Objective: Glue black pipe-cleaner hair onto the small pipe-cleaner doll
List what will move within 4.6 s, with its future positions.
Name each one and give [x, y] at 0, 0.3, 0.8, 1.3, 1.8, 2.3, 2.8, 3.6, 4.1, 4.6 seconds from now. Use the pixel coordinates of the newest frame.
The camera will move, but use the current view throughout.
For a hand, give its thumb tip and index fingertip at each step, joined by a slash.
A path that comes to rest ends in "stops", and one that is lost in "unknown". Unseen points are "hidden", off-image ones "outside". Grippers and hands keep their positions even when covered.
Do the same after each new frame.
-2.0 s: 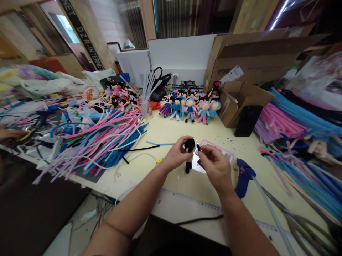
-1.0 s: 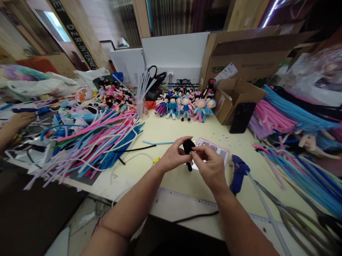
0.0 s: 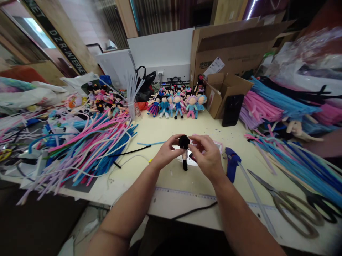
small black-haired pipe-cleaner doll: [184, 151] [184, 153] [183, 152] [178, 150] [177, 153] [178, 150] [182, 148] [172, 143] [174, 143] [173, 139]
blue hot glue gun: [232, 161] [232, 161] [232, 161] [232, 161] [232, 161] [232, 161] [232, 161] [232, 161] [236, 159] [213, 139]
left hand: [184, 151]/[184, 136] [186, 150]/[186, 137] [185, 153]/[188, 138] [184, 153]/[187, 144] [185, 154]/[188, 145] [184, 154]/[187, 144] [186, 154]/[189, 140] [176, 141]/[176, 135] [179, 146]/[180, 143] [179, 147]/[179, 142]
right hand: [190, 145]/[188, 139] [187, 148]/[186, 139] [188, 146]/[188, 140] [196, 142]/[188, 136] [192, 147]/[182, 141] [200, 142]/[190, 134] [189, 144]/[184, 140] [215, 172]/[217, 177] [226, 159]/[227, 159] [208, 142]/[203, 146]

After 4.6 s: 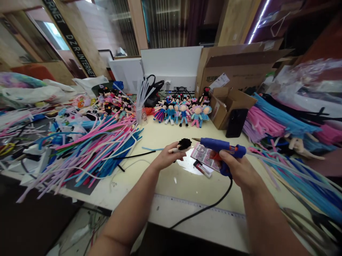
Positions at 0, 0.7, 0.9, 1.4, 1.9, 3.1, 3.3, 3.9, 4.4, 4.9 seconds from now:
small black-haired pipe-cleaner doll: [181, 146] [184, 149] [184, 150] [184, 149] [184, 149] [183, 149] [183, 149] [180, 148] [180, 153] [183, 156]
blue hot glue gun: [223, 149] [220, 153] [220, 154] [220, 153] [221, 152] [224, 151] [224, 151] [223, 151] [230, 163] [232, 165]
left hand: [186, 154]/[186, 150] [187, 157]/[189, 149] [187, 157]/[189, 150] [188, 157]/[189, 150] [187, 156]/[189, 150] [187, 157]/[187, 152] [186, 157]/[187, 152] [186, 152]/[186, 150] [181, 153]/[190, 148] [185, 157]/[193, 151]
right hand: [217, 152]/[211, 155] [214, 154]/[207, 154] [212, 154]/[206, 154] [211, 154]/[210, 159] [212, 153]/[211, 160] [212, 153]/[208, 152] [212, 153]/[209, 155] [213, 152]/[212, 154] [226, 164]/[224, 159] [226, 165]/[226, 172]

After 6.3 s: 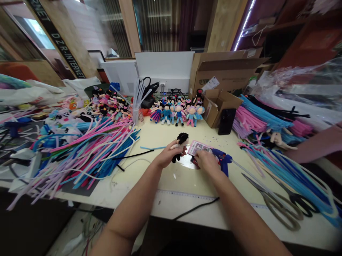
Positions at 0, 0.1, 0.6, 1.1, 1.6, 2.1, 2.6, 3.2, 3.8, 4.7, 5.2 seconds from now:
small black-haired pipe-cleaner doll: [180, 146] [180, 145] [182, 144] [186, 144] [180, 142] [178, 144] [183, 144] [186, 146] [186, 147] [187, 152] [187, 152]
short black pipe-cleaner hair piece: hidden hidden [198, 145] [194, 138] [196, 140] [192, 142] [197, 142] [195, 142] [194, 143] hidden hidden
left hand: [184, 150]/[185, 146] [184, 150]/[186, 144] [186, 149]/[186, 138] [188, 150]/[185, 136] [185, 147]/[180, 134] [186, 148]/[178, 135] [187, 150]/[181, 135] [186, 152]/[184, 137] [187, 153]/[185, 137] [190, 159]/[192, 143] [192, 158]/[193, 146]
right hand: [197, 157]/[197, 159] [197, 156]/[196, 158] [198, 148]/[199, 150] [196, 142]/[194, 137] [197, 143]/[196, 135] [191, 146]/[190, 142] [198, 143]/[197, 142] [198, 146]/[193, 140] [196, 146]/[192, 141] [197, 146]/[193, 142] [196, 145]/[195, 140]

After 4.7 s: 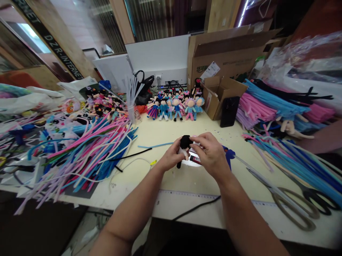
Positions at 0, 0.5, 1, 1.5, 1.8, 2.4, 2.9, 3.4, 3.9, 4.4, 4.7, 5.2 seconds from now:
left hand: [188, 157]/[189, 140] [189, 156]/[190, 143] [190, 155]/[190, 147] [189, 156]/[191, 147] [188, 155]/[189, 148] [186, 150]/[187, 158] [172, 146]/[188, 151] [176, 141]/[186, 150] [179, 143]/[186, 147] [180, 143]/[186, 144] [176, 141]/[185, 147] [178, 150]/[186, 147]
right hand: [193, 144]/[188, 139] [193, 142]/[190, 137] [189, 144]/[189, 138] [189, 146]/[189, 139] [188, 145]/[188, 137] [199, 140]/[190, 134] [191, 144]/[186, 140] [186, 149]/[181, 140] [185, 147]/[181, 138] [185, 147]/[181, 138] [185, 147]/[183, 133] [186, 147]/[183, 137]

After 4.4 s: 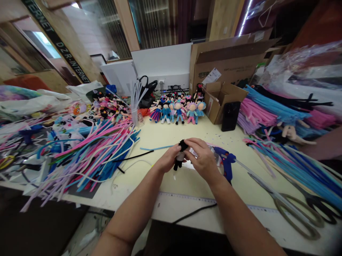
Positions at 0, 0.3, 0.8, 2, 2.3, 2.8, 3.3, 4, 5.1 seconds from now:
small black-haired pipe-cleaner doll: [181, 154] [180, 154] [180, 154] [184, 149] [184, 149] [180, 150] [179, 149] [182, 156] [183, 157]
left hand: [182, 146]/[187, 147] [178, 143]/[187, 150] [180, 153]/[187, 150] [190, 160]/[189, 142] [190, 160]/[190, 142] [187, 155]/[187, 146] [183, 151]/[186, 143] [186, 160]/[189, 152] [184, 160]/[190, 155]
right hand: [186, 149]/[182, 141] [187, 149]/[185, 136] [187, 149]/[184, 140] [188, 148]/[190, 142] [189, 148]/[189, 143] [196, 142]/[196, 140] [218, 173]/[217, 174] [188, 148]/[184, 142] [194, 145]/[189, 142]

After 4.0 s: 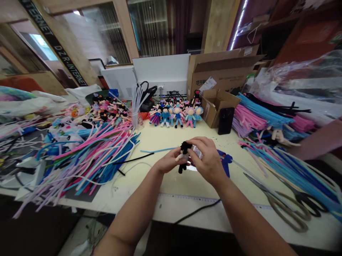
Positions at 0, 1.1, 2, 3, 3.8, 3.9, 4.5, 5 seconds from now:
small black-haired pipe-cleaner doll: [184, 156] [185, 158] [187, 150] [186, 149] [178, 149] [178, 149] [176, 147] [179, 147]
small lighter: [198, 163] [198, 163] [198, 163] [198, 163] [194, 160] [192, 155] [193, 146] [193, 147]
left hand: [187, 160]/[190, 153] [185, 160]/[191, 156] [188, 156]/[190, 143] [186, 155]/[186, 141] [185, 150]/[182, 143] [185, 150]/[180, 142] [180, 151]/[179, 142] [183, 149]/[178, 141]
right hand: [190, 148]/[186, 143] [195, 146]/[190, 144] [193, 147]/[194, 144] [193, 147]/[193, 144] [197, 163]/[198, 164] [195, 157]/[196, 158] [193, 146]/[192, 148] [192, 145]/[189, 148]

